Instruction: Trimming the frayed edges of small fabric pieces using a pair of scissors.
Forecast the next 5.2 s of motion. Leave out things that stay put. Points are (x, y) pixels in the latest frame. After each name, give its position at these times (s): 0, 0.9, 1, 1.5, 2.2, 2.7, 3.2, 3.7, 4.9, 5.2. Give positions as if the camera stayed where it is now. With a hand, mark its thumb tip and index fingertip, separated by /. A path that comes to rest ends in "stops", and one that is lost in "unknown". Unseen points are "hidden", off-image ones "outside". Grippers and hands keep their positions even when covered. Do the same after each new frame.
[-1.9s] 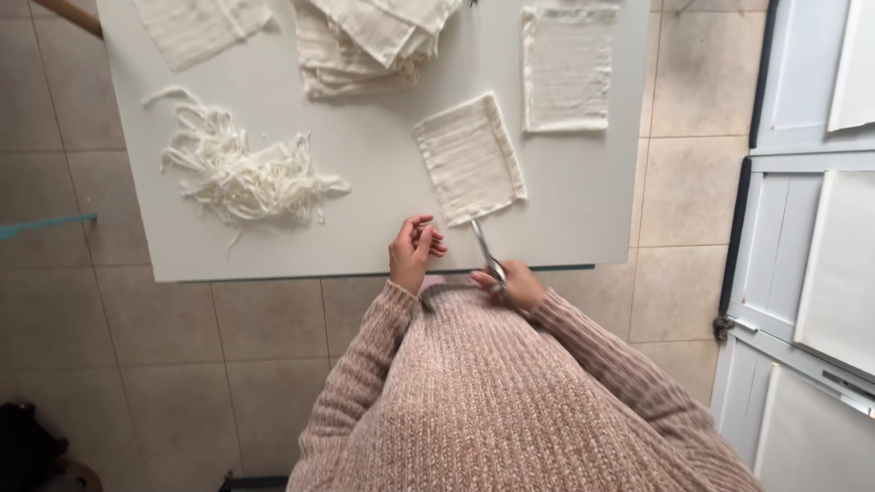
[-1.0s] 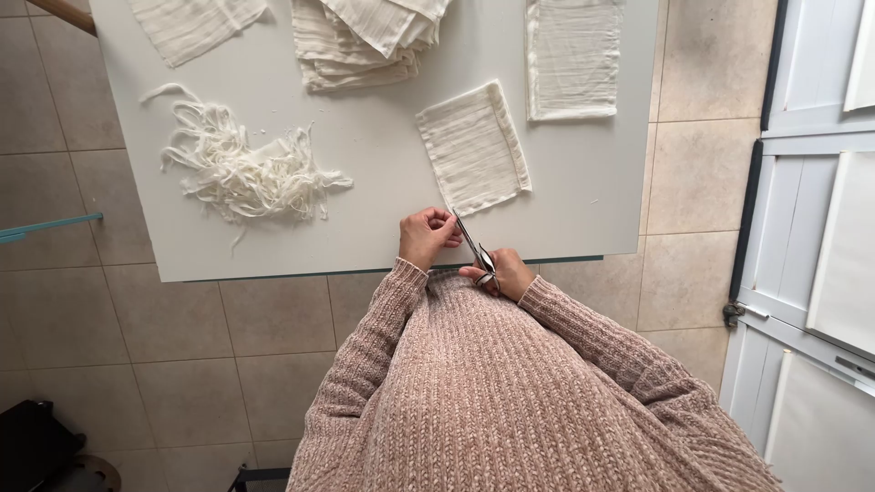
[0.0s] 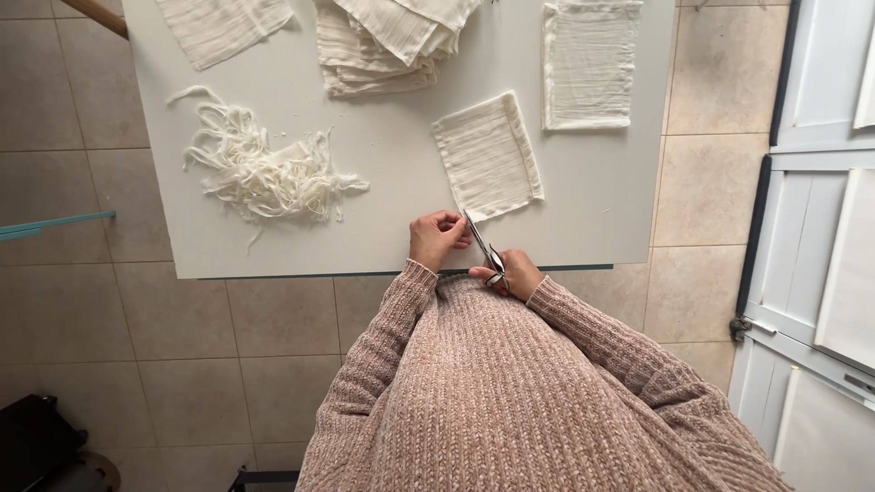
metal scissors: (487, 251) (484, 244) (483, 241) (481, 234) (478, 225) (477, 216) (476, 213) (472, 202) (467, 199) (467, 193)
left hand: (463, 222)/(464, 223) (464, 224)/(466, 224) (465, 224)/(467, 224) (469, 228)/(472, 227) (470, 230)/(470, 229) (472, 232)/(472, 232) (471, 233)/(473, 233) (470, 236)/(472, 237) (449, 184)/(446, 179) (449, 184)/(446, 180)
right hand: (473, 274)/(487, 283) (470, 263)/(484, 274) (470, 260)/(484, 271) (467, 253)/(482, 266) (464, 240)/(481, 251) (466, 234)/(480, 245) (464, 230)/(483, 242) (461, 222)/(478, 231) (453, 220)/(470, 232) (456, 216)/(472, 224)

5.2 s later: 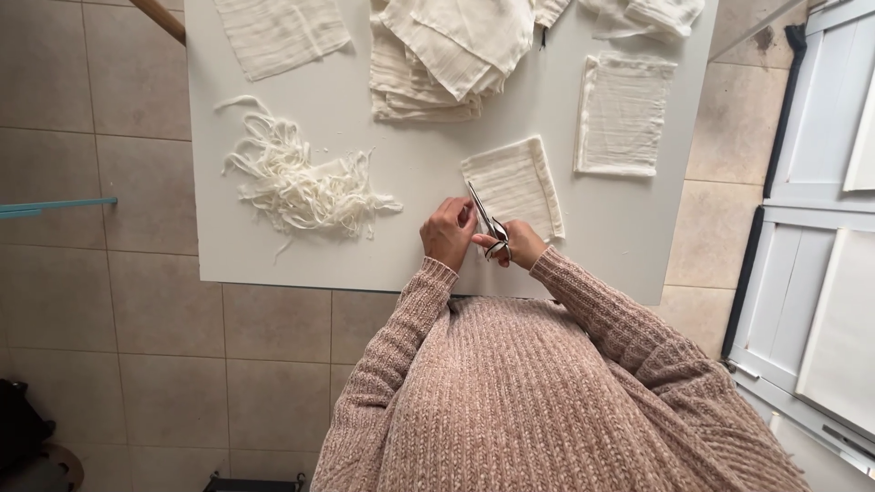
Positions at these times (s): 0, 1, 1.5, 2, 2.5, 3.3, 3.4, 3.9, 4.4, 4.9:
metal scissors: (488, 221) (486, 212) (484, 202) (566, 195) (620, 243) (635, 264) (636, 263) (570, 206) (516, 272) (506, 271)
small cream fabric piece: (513, 193) (515, 197) (514, 195) (506, 197) (502, 192) outside outside outside hidden hidden
small cream fabric piece: (623, 116) (623, 116) (623, 116) (623, 116) (623, 116) (623, 116) (614, 118) (561, 174) (553, 192) (553, 198)
left hand: (472, 211)/(469, 207) (477, 220)/(474, 213) (477, 222)/(474, 214) (365, 211)/(353, 198) (503, 157)/(486, 138) (571, 74)/(567, 32) (562, 83)/(552, 48) (488, 207)/(478, 198) (494, 223)/(489, 227) (490, 234)/(487, 235)
right hand: (475, 242)/(490, 252) (475, 228)/(488, 237) (473, 223)/(490, 232) (534, 199)/(545, 217) (591, 244)/(588, 264) (611, 259)/(603, 271) (612, 257)/(606, 268) (554, 218)/(566, 195) (508, 286)/(511, 295) (491, 282)/(497, 293)

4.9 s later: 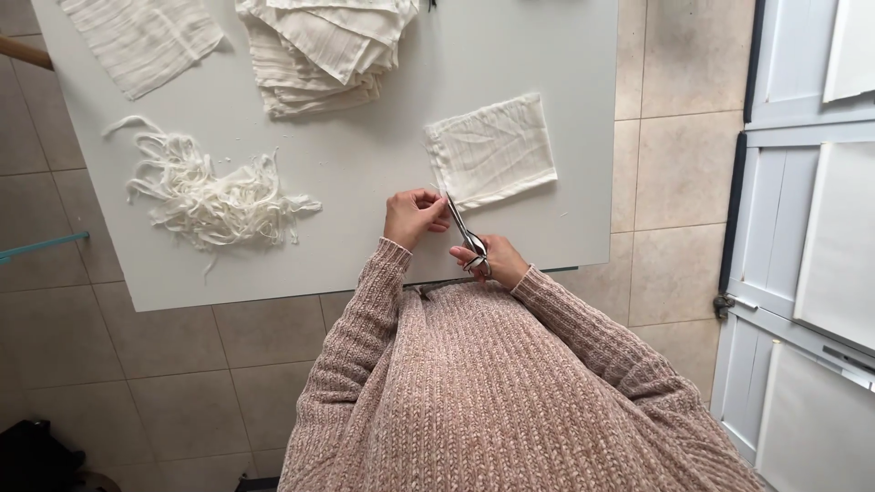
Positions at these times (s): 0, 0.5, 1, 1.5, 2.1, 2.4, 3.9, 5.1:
metal scissors: (468, 236) (465, 238) (462, 226) (460, 214) (454, 198) (453, 192) (467, 225) (480, 247)
left hand: (442, 201)/(442, 203) (441, 204)/(442, 206) (443, 206)/(444, 207) (445, 208)/(445, 209) (445, 211)/(445, 212) (446, 212)/(447, 212) (371, 177)/(374, 159) (457, 215)/(457, 218)
right hand: (453, 251)/(463, 261) (450, 258)/(464, 268) (447, 247)/(461, 260) (442, 232)/(458, 248) (440, 219)/(459, 232) (438, 211)/(456, 224) (472, 232)/(468, 218) (463, 262)/(473, 276)

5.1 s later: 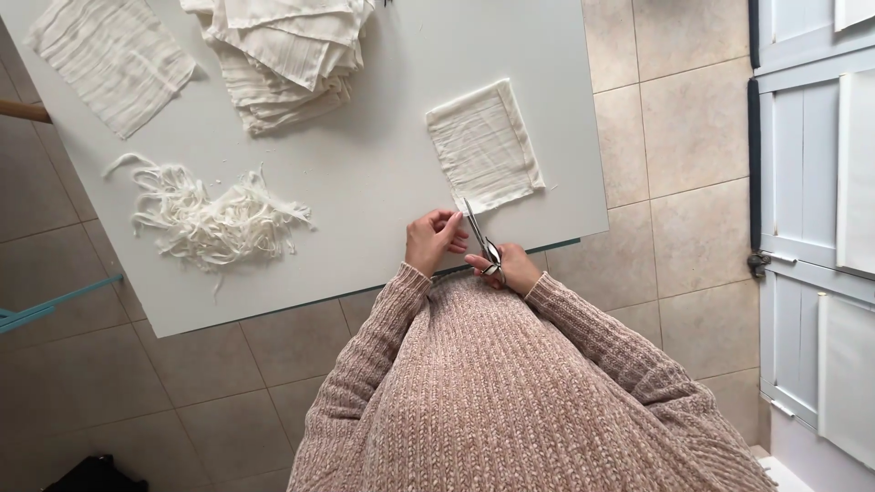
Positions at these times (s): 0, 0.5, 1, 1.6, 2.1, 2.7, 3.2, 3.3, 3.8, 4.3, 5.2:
metal scissors: (483, 242) (485, 249) (482, 243) (479, 237) (476, 230) (474, 221) (472, 215) (470, 214) (469, 209) (465, 200) (461, 186)
left hand: (456, 213)/(458, 216) (461, 216)/(463, 219) (460, 217)/(464, 220) (462, 221)/(465, 223) (462, 222)/(466, 223) (465, 224)/(467, 227) (468, 225)/(467, 227) (468, 226)/(468, 228) (464, 228)/(468, 234) (468, 231)/(469, 238) (467, 240)/(470, 242)
right hand: (467, 259)/(479, 271) (470, 269)/(484, 280) (470, 264)/(481, 275) (467, 253)/(482, 268) (463, 243)/(477, 259) (461, 236)/(477, 247) (458, 229)/(473, 244) (457, 229)/(474, 243) (457, 222)/(476, 235) (453, 213)/(471, 228) (451, 200)/(467, 215)

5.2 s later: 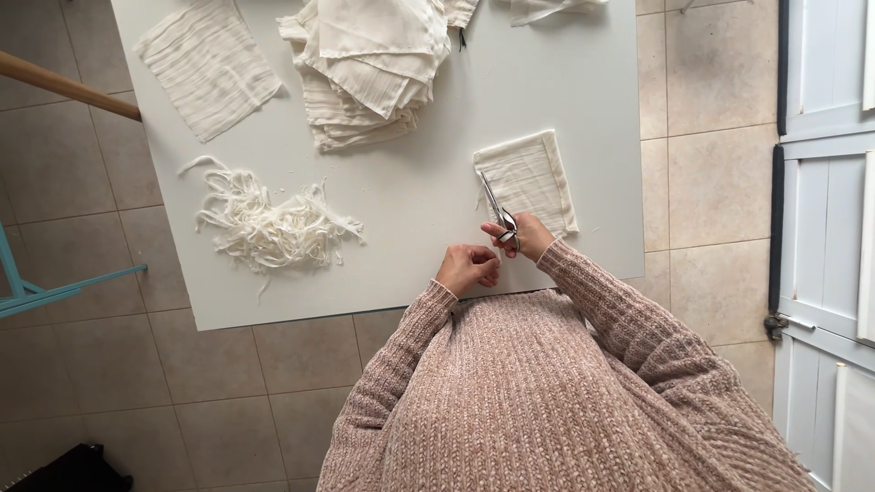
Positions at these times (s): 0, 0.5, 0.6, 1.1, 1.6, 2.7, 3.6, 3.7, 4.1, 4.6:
metal scissors: (499, 212) (495, 202) (495, 204) (491, 197) (488, 192) (606, 122) (595, 119) stops
small cream fabric piece: (525, 184) (526, 185) (525, 185) (526, 184) (526, 186) (521, 193) (517, 206) (510, 211) (406, 65) (319, 31)
left hand: (494, 265)/(496, 267) (494, 267)/(496, 269) (494, 267)/(496, 269) (495, 269)/(496, 271) (496, 271)/(497, 273) (285, 246)/(281, 241) (465, 215)/(426, 176) (486, 205)/(449, 157) (406, 87)/(386, 55) (356, 53)/(333, 18)
right hand: (483, 225)/(496, 241) (481, 219)/(495, 235) (481, 219)/(496, 235) (477, 211)/(491, 227) (474, 202)/(489, 220) (585, 150)/(599, 125) (514, 171)/(516, 155) (502, 188)/(495, 164) (388, 34)/(384, 5) (341, 50)/(321, 23)

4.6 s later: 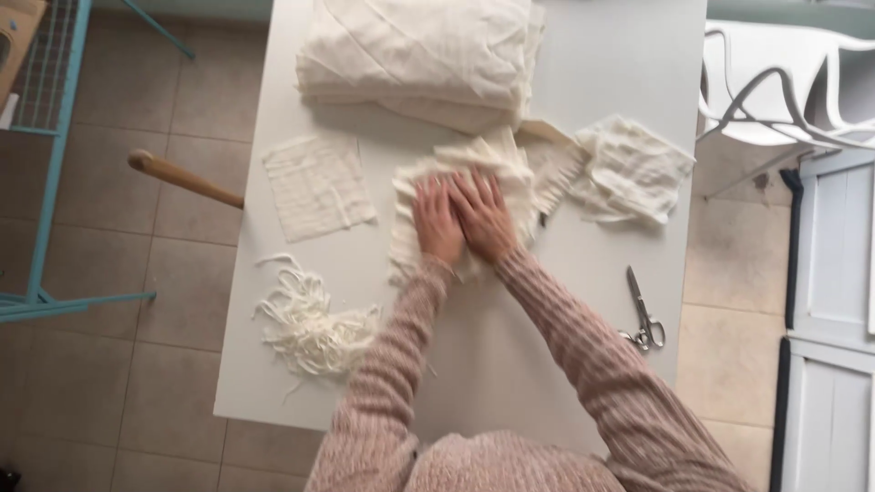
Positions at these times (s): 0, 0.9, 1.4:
small cream fabric piece: (465, 205) (446, 345) (446, 345)
pile of cream fabric trimmings: (314, 329) (341, 306) (358, 335)
left hand: (456, 201)/(449, 175) (304, 261)/(315, 240) (363, 351)/(365, 335)
right hand: (451, 201)/(444, 179) (388, 374)/(392, 314) (370, 340)/(358, 323)

